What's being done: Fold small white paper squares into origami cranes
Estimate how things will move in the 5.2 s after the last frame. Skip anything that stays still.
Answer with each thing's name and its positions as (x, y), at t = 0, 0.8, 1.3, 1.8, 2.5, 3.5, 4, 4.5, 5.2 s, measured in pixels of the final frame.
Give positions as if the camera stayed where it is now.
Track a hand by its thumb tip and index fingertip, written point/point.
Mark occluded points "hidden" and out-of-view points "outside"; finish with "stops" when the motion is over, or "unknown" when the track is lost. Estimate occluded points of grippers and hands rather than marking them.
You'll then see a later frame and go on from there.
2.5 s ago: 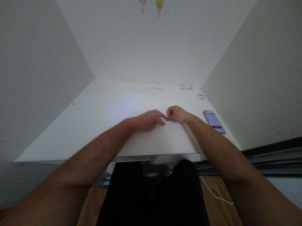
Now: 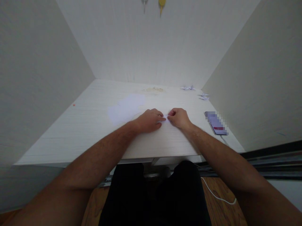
small folded white paper: (166, 117) (167, 117) (167, 118) (168, 117) (168, 116) (166, 117) (159, 112) (159, 113) (156, 106)
left hand: (160, 124)/(166, 120) (160, 124)/(168, 121) (160, 123)/(166, 121) (161, 123)/(167, 121) (161, 124)/(167, 119) (162, 121)/(160, 119) (157, 113)/(155, 112) (157, 113)/(156, 115) (159, 106)/(156, 107)
right hand: (169, 117)/(169, 117) (170, 120)/(168, 120) (171, 120)/(167, 118) (172, 122)/(167, 122) (171, 122)/(168, 121) (168, 121)/(167, 116) (164, 113)/(159, 110) (162, 115)/(162, 113) (160, 105)/(159, 103)

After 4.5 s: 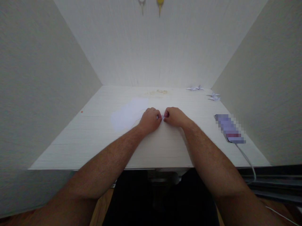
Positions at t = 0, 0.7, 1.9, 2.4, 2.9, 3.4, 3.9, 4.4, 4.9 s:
small folded white paper: (163, 117) (158, 110) (158, 114) (160, 114) (159, 116) (160, 116) (160, 116) (159, 111) (160, 112)
left hand: (160, 117)/(160, 119) (161, 111)/(159, 111) (157, 111)/(155, 108) (160, 111)/(158, 109) (159, 112)/(158, 114) (161, 112)/(159, 114) (159, 112)/(160, 115) (160, 112)/(159, 107) (160, 112)/(160, 107)
right hand: (166, 119)/(165, 117) (162, 109)/(161, 107) (162, 111)/(160, 110) (160, 110)/(162, 111) (161, 112)/(162, 115) (161, 111)/(163, 113) (161, 111)/(164, 113) (161, 109)/(163, 107) (165, 107)/(164, 107)

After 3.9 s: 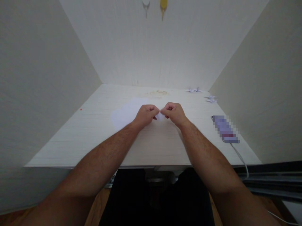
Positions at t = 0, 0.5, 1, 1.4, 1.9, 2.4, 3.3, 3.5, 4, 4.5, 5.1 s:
small folded white paper: (159, 116) (159, 111) (160, 111) (158, 110) (158, 110) (159, 110) (159, 107) (159, 107) (159, 107) (159, 109) (159, 110)
left hand: (159, 111)/(160, 115) (160, 111)/(159, 107) (160, 111)/(160, 107) (159, 110)/(159, 105) (159, 110)/(159, 104) (162, 113)/(162, 104) (161, 112)/(160, 104) stops
right hand: (161, 111)/(164, 113) (161, 109)/(163, 107) (165, 107)/(164, 107) (162, 110)/(162, 110) (163, 109)/(162, 110) (161, 111)/(159, 108) (159, 112)/(161, 110) (159, 112)/(161, 112) (161, 111)/(161, 112) (163, 109)/(162, 112) (162, 109)/(164, 110)

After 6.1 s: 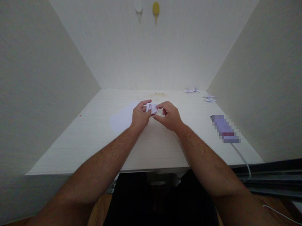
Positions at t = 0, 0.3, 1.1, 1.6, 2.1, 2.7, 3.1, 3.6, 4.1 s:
small folded white paper: (152, 109) (152, 109) (152, 110) (154, 108) (154, 110) (154, 116) (155, 115) stops
left hand: (154, 109)/(152, 101) (153, 111)/(153, 102) (155, 113)/(153, 102) (159, 113)/(154, 101) (157, 116)/(155, 102) (157, 118)/(158, 105) (157, 119)/(159, 107) (154, 117)/(158, 106) (154, 117)/(159, 107)
right hand: (154, 115)/(157, 109) (152, 115)/(157, 109) (158, 111)/(158, 112) (159, 111)/(159, 113) (159, 111)/(155, 111) (157, 115)/(152, 116) (159, 115)/(153, 115) (161, 112)/(157, 110) (161, 111)/(160, 111)

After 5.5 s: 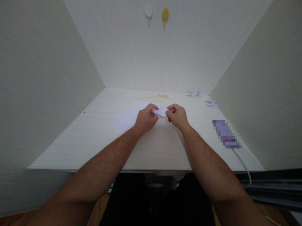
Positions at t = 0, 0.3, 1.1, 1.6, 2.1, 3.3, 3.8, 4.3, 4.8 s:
right hand: (166, 112)/(166, 111) (165, 113)/(165, 113) (163, 111)/(162, 112) (167, 111)/(161, 109) (160, 118)/(160, 118) (165, 112)/(163, 109) (163, 112)/(166, 113) (162, 112)/(163, 112) (162, 114)/(163, 116)

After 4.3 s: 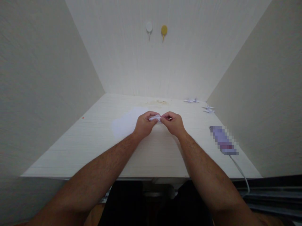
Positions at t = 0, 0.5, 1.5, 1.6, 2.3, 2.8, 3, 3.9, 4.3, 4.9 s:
right hand: (160, 119)/(162, 119) (160, 120)/(161, 122) (160, 118)/(163, 121) (160, 118)/(164, 120) (164, 118)/(164, 116) (164, 118)/(163, 117) (165, 117)/(164, 117) (158, 118)/(161, 118) (164, 112)/(165, 120) (162, 115)/(163, 117)

